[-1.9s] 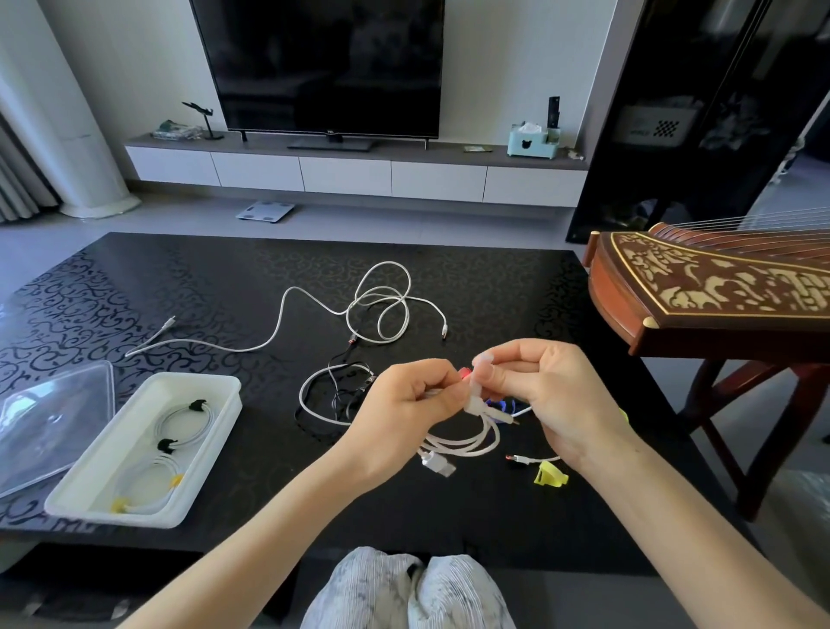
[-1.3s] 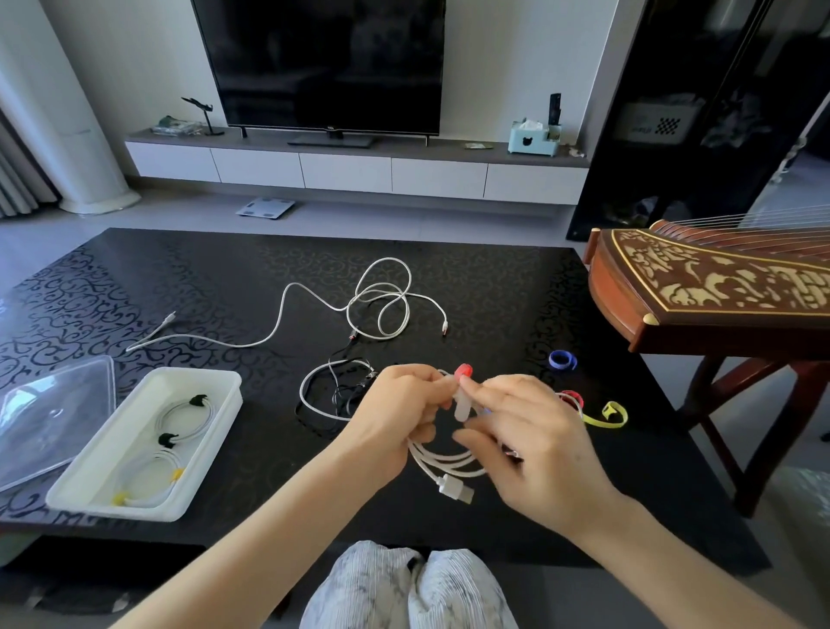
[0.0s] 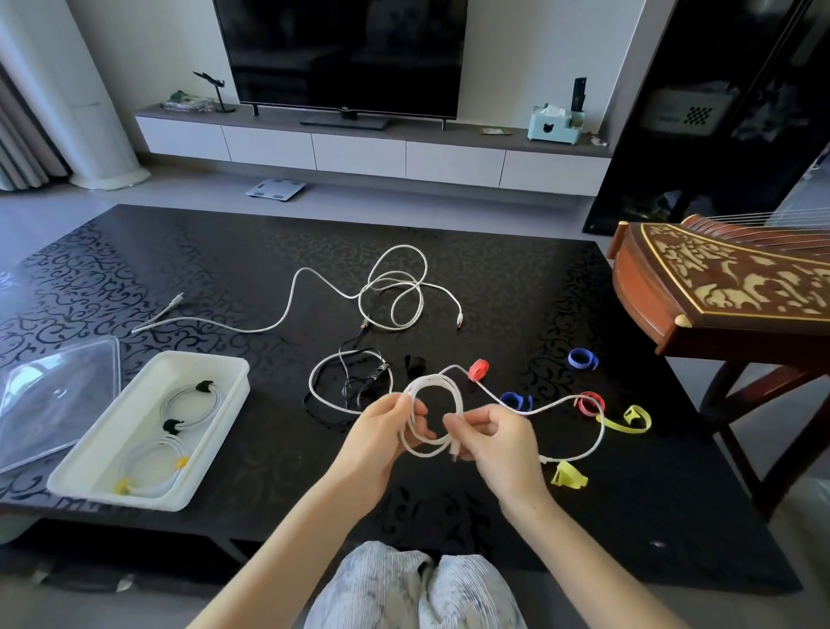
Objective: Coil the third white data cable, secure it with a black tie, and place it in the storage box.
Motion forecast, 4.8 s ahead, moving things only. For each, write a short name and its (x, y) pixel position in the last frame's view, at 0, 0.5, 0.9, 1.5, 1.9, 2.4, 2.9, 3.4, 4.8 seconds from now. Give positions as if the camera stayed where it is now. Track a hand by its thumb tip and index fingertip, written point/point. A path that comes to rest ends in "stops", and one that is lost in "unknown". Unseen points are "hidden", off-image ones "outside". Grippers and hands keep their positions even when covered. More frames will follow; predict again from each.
coiled white data cable: (432, 415) (333, 384) (358, 399) (421, 421) (420, 421) (448, 430) (443, 409) (466, 387) (458, 353)
black velcro tie: (415, 366) (410, 347) (406, 332) (452, 366) (469, 377) (479, 369) (534, 329) (496, 346) (457, 333)
left hand: (407, 395)/(427, 413) (319, 343)/(316, 370) (368, 333)/(362, 370) (419, 355)/(409, 392) (420, 359)/(400, 411) (440, 363)/(434, 407) (425, 344)/(442, 346) (457, 328)/(478, 378) (448, 313)/(431, 358)
right hand: (444, 413)/(452, 426) (402, 350)/(416, 338) (395, 346)/(397, 327) (447, 383)/(463, 359) (476, 407)/(479, 387) (483, 388)/(463, 395) (523, 320)/(504, 375) (489, 339)/(469, 389) (472, 370)/(455, 382)

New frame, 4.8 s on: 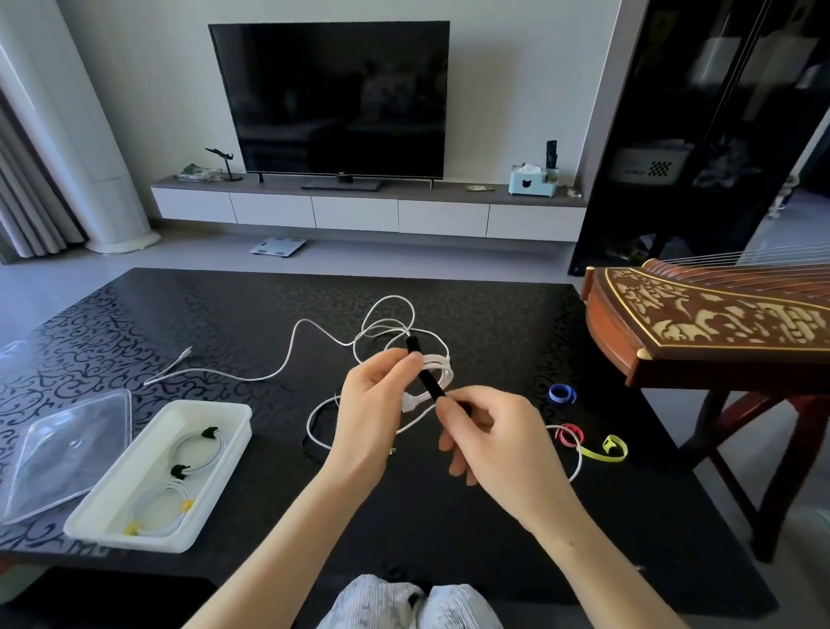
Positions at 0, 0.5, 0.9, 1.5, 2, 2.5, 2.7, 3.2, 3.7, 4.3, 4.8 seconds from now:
coiled white data cable: (428, 385) (429, 371) (407, 391) (400, 402) (400, 411) (399, 424) (442, 452) (436, 445) (422, 432) (423, 466) (432, 441)
black velcro tie: (424, 368) (436, 375) (435, 395) (418, 414) (430, 406) (431, 435) (443, 420) (441, 396) (429, 402) (428, 392) (443, 389)
left hand: (419, 353)/(405, 390) (421, 356)/(398, 397) (402, 378)/(382, 421) (400, 381)/(390, 410) (422, 387)/(408, 424) (428, 410)/(402, 437) (450, 439)/(425, 461) (426, 404)/(425, 457) (417, 383)/(411, 442) (438, 409)/(434, 439) (439, 417)/(437, 445)
right hand: (439, 399)/(426, 410) (462, 389)/(450, 391) (475, 393)/(464, 390) (445, 387)/(436, 403) (430, 372)/(419, 367) (419, 399)/(424, 404) (430, 360)/(432, 368) (437, 307)/(439, 326) (429, 386)/(417, 386) (444, 368)/(436, 381) (443, 368)/(438, 394)

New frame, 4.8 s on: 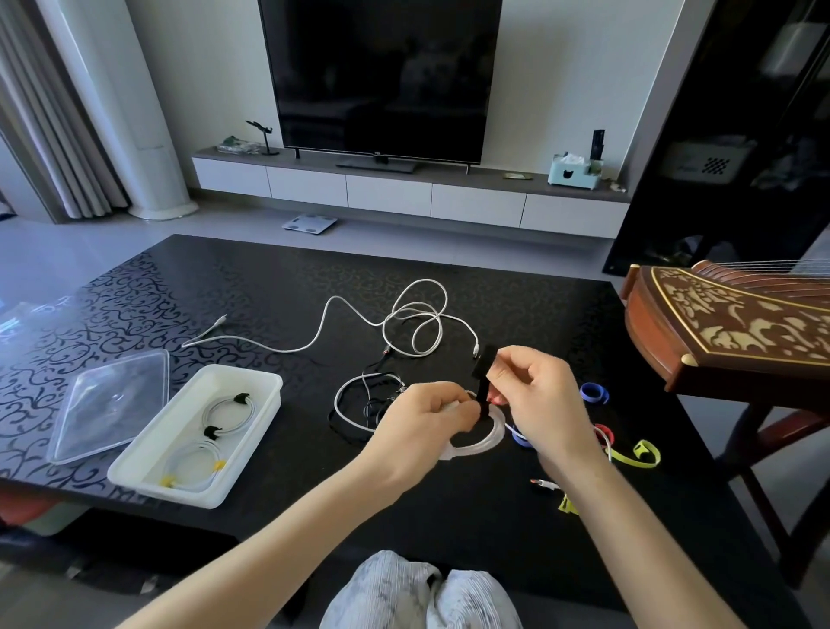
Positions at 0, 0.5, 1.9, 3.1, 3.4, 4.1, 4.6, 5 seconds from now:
coiled white data cable: (469, 428) (462, 434) (490, 464) (500, 434) (500, 434) (475, 453) (442, 440) (276, 404)
black velcro tie: (484, 376) (478, 420) (511, 400) (505, 414) (508, 421) (490, 419) (360, 390) (282, 372)
left hand: (478, 404)/(475, 432) (466, 390)/(456, 407) (496, 410)/(491, 444) (500, 400)/(503, 419) (508, 408)/(518, 414) (482, 407)/(485, 437) (425, 383)/(445, 421) (256, 407)/(256, 420)
right hand: (484, 355)/(477, 381) (491, 408)/(468, 389) (503, 373)/(503, 384) (501, 387)/(468, 417) (490, 407)/(466, 416) (497, 412)/(482, 399) (458, 419)/(459, 408) (326, 375)/(329, 347)

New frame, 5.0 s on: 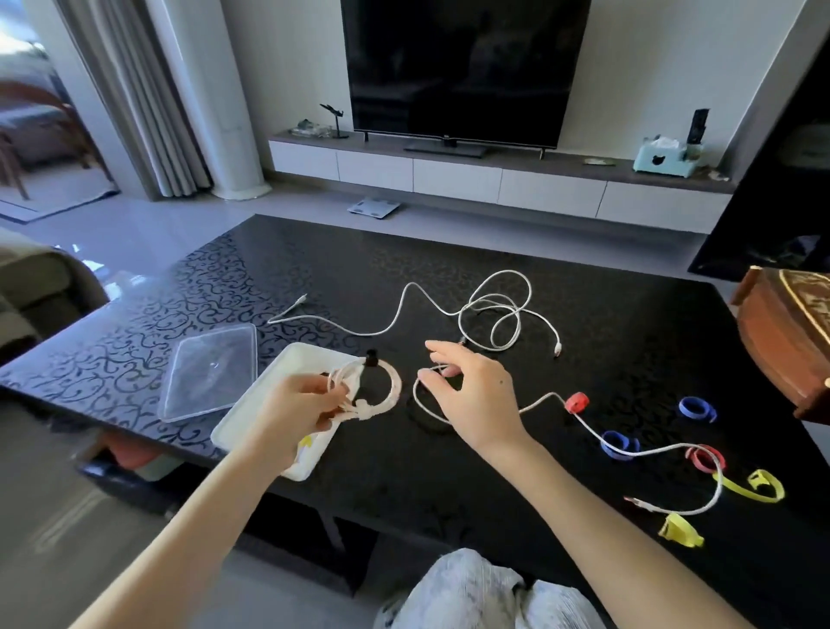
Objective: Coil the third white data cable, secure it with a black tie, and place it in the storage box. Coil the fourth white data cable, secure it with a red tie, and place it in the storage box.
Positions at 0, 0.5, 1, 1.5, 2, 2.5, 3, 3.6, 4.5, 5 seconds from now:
coiled white data cable: (366, 389) (311, 385) (301, 393) stops
black velcro tie: (371, 358) (306, 369) (311, 374) stops
white USB data cable: (551, 396) (551, 396) (551, 396) (551, 396) (596, 301) (599, 215) (636, 178) (704, 228) (664, 329) (708, 344)
red velcro tie: (576, 403) (576, 403) (576, 403) (576, 403) (563, 417) (562, 303) (568, 342) (624, 349) (583, 434) (577, 366)
thin black cable: (448, 391) (448, 391) (448, 391) (462, 396) (466, 367) (459, 395) stops
left hand: (346, 391)/(347, 404) (296, 394)/(297, 400) (377, 381)/(371, 377) (431, 447)/(451, 437) (451, 340)/(455, 338) (432, 342)/(446, 328) (472, 243)/(489, 265) (539, 343)/(527, 340) (578, 383)/(553, 375) (564, 350)/(567, 365)
right hand: (420, 366)/(422, 337) (417, 414)/(412, 423) (511, 434)/(505, 435) (522, 445)/(524, 416) (600, 299)/(589, 321) (634, 193)/(617, 209) (697, 132)/(670, 150) (787, 138)/(764, 139) (756, 265)/(736, 261) (787, 299)/(765, 295)

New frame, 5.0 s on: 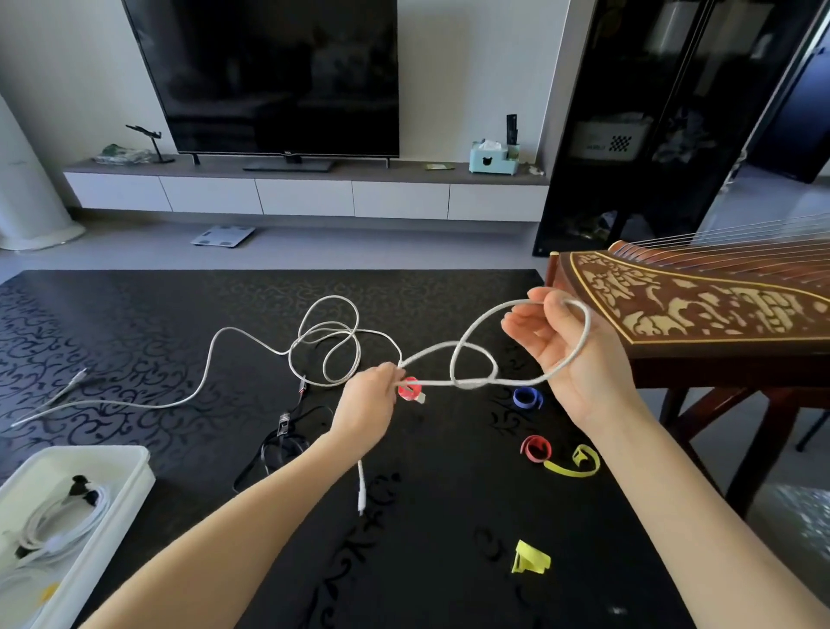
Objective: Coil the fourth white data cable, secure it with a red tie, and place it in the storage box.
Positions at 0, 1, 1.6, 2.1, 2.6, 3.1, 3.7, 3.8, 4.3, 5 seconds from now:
white USB data cable: (473, 363) (439, 377) (430, 383) (410, 392) (323, 392) hidden hidden hidden hidden (363, 389)
red velcro tie: (409, 388) (398, 415) (416, 426) outside stops
left hand: (388, 377)/(392, 392) (370, 315)/(368, 342) (370, 324)/(376, 347) (342, 334)/(349, 354) (317, 346)/(299, 332) (123, 56)/outside (288, 221)/(325, 308) (271, 224)/(336, 335) (277, 223)/(310, 301) (255, 188)/(273, 254)
right hand: (545, 295)/(525, 295) (460, 421)/(455, 398) (411, 397)/(404, 410) (462, 358)/(458, 350) (366, 313)/(375, 354) (288, 384)/(277, 398) (286, 304)/(315, 341) (286, 250)/(330, 288) (304, 122)/(330, 178) (413, 275)/(402, 291)

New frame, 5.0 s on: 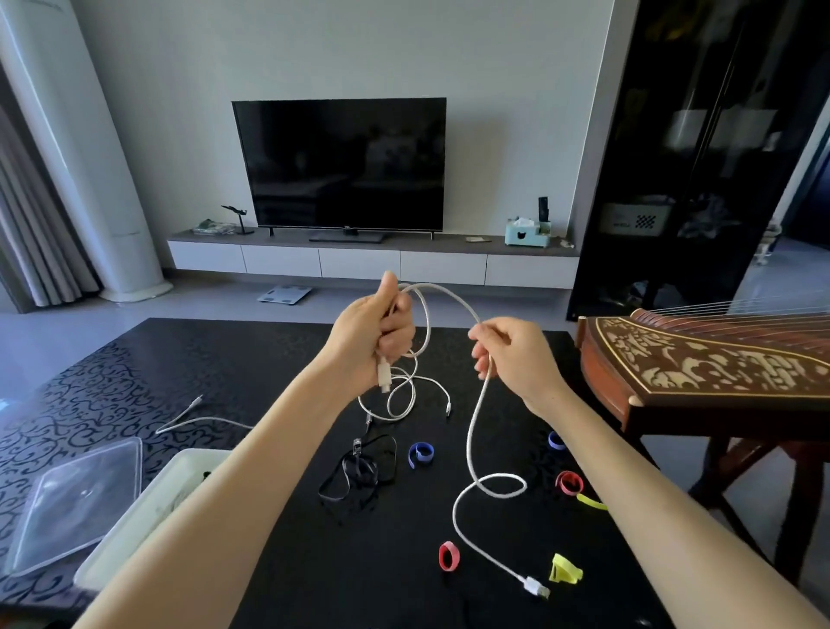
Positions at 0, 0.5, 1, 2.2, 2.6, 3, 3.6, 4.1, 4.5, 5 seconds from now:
white USB data cable: (473, 370) (445, 305) (437, 283) (427, 297) (461, 284) (440, 317) (403, 382) (405, 332) (441, 352) (428, 315)
left hand: (395, 274)/(407, 310) (412, 245)/(434, 264) (371, 214)/(437, 264) (424, 204)/(421, 175) (450, 253)/(496, 289) (431, 257)/(472, 279) (380, 257)/(393, 286) (405, 262)/(415, 295) (440, 304)/(454, 352) (402, 259)/(403, 285)
right hand: (476, 326)/(468, 337) (453, 309)/(441, 344) (476, 308)/(453, 324) (451, 312)/(445, 315) (465, 256)/(464, 242) (460, 283)/(452, 285) (446, 434)/(433, 433) (419, 363)/(438, 366) (436, 317)/(447, 297) (457, 347)/(453, 339)

